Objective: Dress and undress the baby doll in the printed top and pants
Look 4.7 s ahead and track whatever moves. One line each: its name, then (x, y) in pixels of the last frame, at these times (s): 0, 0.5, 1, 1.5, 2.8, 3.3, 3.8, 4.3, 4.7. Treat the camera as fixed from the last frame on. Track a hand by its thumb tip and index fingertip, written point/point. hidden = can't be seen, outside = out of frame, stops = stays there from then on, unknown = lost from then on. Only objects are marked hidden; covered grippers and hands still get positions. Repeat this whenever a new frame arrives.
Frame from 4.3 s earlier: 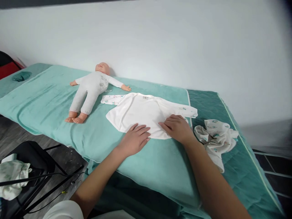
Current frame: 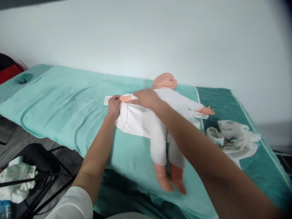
baby doll: (170, 103) (168, 106) (166, 110) (165, 109) hidden (158, 108) (151, 99) (148, 113) (148, 115)
printed baby top: (139, 120) (138, 119) (139, 117) (137, 116) (148, 111) (144, 112) (143, 101) (170, 121) (174, 118)
left hand: (123, 99)/(122, 98) (130, 98)/(130, 101) (130, 102)/(126, 100) (130, 101)/(127, 102) (163, 103)/(163, 106) (161, 95)/(162, 89) (183, 107)/(191, 105) (172, 98)/(177, 95) (170, 96)/(175, 95)
right hand: (129, 101)/(137, 101) (134, 96)/(135, 95) (182, 96)/(183, 96) (182, 101)/(182, 98) unknown

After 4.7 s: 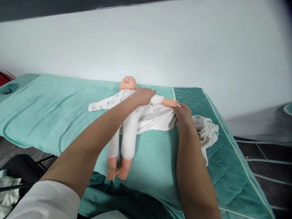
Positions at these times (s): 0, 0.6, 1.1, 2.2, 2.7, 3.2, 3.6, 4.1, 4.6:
baby doll: (130, 117) (125, 103) hidden (127, 117) stops
printed baby top: (153, 117) (157, 112) (146, 112) (130, 111) (129, 111) (125, 112) (127, 112) (126, 112) (129, 112)
left hand: (147, 99)/(152, 97) (143, 101)/(146, 101) unknown
right hand: (170, 104)/(174, 107) (189, 92)/(193, 103) (147, 112)/(145, 100) (144, 133)/(148, 127) (145, 133)/(149, 129) (141, 137)/(140, 126) (133, 99)/(137, 101) (127, 99)/(128, 95) (143, 125)/(143, 120)

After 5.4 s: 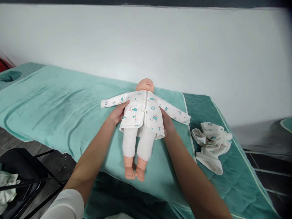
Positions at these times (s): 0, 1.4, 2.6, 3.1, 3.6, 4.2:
baby doll: (143, 114) (144, 108) (151, 113) stops
printed baby top: (144, 111) (146, 104) (151, 105) stops
printed baby pants: (212, 144) (212, 144) hidden (149, 131) (117, 116) (117, 115)
left hand: (130, 101)/(134, 102) (103, 93)/(106, 90) (129, 126)/(135, 123) (142, 120)/(137, 103) (108, 87)/(102, 59) (96, 61)/(95, 70)
right hand: (156, 106)/(150, 107) (181, 101)/(182, 100) unknown

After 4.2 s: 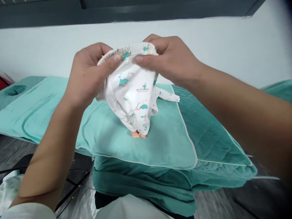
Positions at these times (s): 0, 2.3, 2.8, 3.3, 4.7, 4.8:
printed baby pants: (130, 85) (130, 123) (130, 123) (131, 120) (144, 131) (142, 134)
left hand: (121, 60)/(118, 66) (140, 103)/(138, 102) (140, 103)/(138, 102) (144, 100)/(143, 98) (142, 117)/(141, 118) (143, 120)/(143, 121)

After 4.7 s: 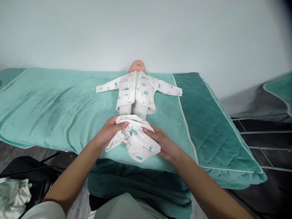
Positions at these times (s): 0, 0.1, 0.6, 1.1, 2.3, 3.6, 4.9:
printed baby pants: (135, 137) (133, 141) (133, 146) (137, 148) (138, 112) (132, 113) (128, 116)
left hand: (131, 123)/(132, 122) (133, 126)/(134, 125) (131, 137)/(132, 139) (141, 141)/(141, 138) (135, 99)/(135, 97) (130, 103)/(129, 104) (126, 98)/(123, 100)
right hand: (142, 127)/(136, 126) (141, 132)/(137, 129) (141, 137)/(141, 136) (147, 134)/(145, 130) (151, 97)/(152, 99) (133, 92)/(135, 93) (126, 111)/(125, 106)

